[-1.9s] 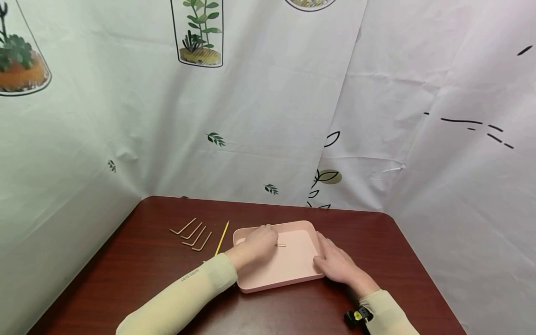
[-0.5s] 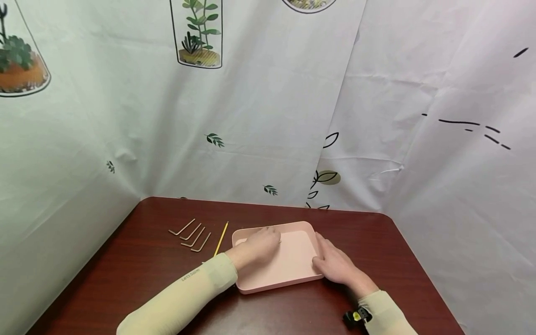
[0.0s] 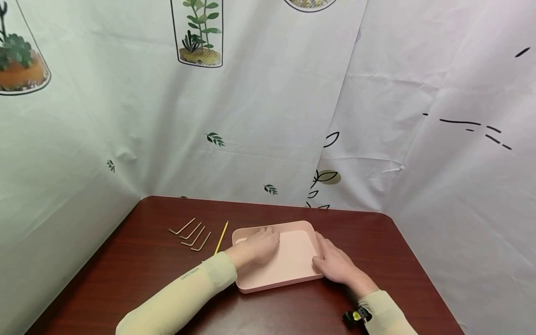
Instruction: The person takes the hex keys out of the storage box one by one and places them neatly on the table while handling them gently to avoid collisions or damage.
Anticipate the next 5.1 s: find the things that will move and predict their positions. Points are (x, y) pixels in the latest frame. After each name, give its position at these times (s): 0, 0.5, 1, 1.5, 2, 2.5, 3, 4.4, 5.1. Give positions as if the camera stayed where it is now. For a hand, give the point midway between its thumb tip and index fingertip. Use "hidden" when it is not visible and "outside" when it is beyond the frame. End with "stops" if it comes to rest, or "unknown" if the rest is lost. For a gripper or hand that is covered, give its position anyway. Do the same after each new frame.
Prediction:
small gold hex key: hidden hidden (270, 241) (257, 234) (244, 227) (225, 224) (212, 221) (188, 215) (182, 212)
left hand: (271, 241) (268, 244) (264, 245) (251, 245) (235, 237) (219, 231) (204, 228) (180, 220) (172, 219)

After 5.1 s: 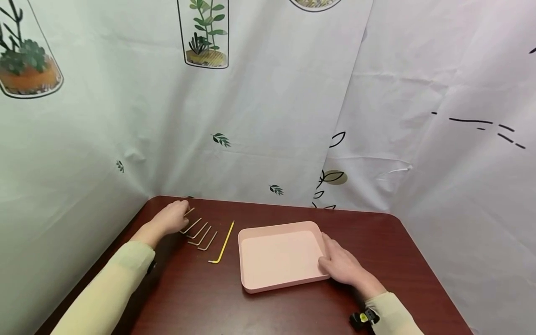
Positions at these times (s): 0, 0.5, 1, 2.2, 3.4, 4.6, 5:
left hand: (179, 219) (177, 219) (177, 220) (178, 223) (178, 221) (192, 219) (202, 222)

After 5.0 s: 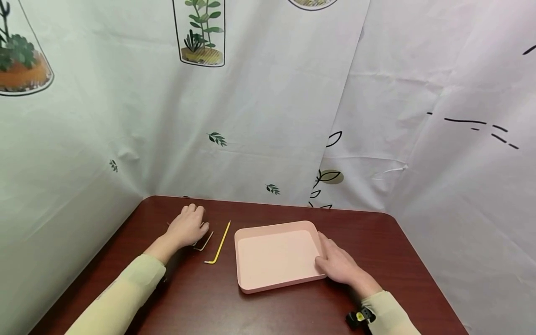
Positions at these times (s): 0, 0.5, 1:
left hand: (198, 222) (209, 228) (218, 235)

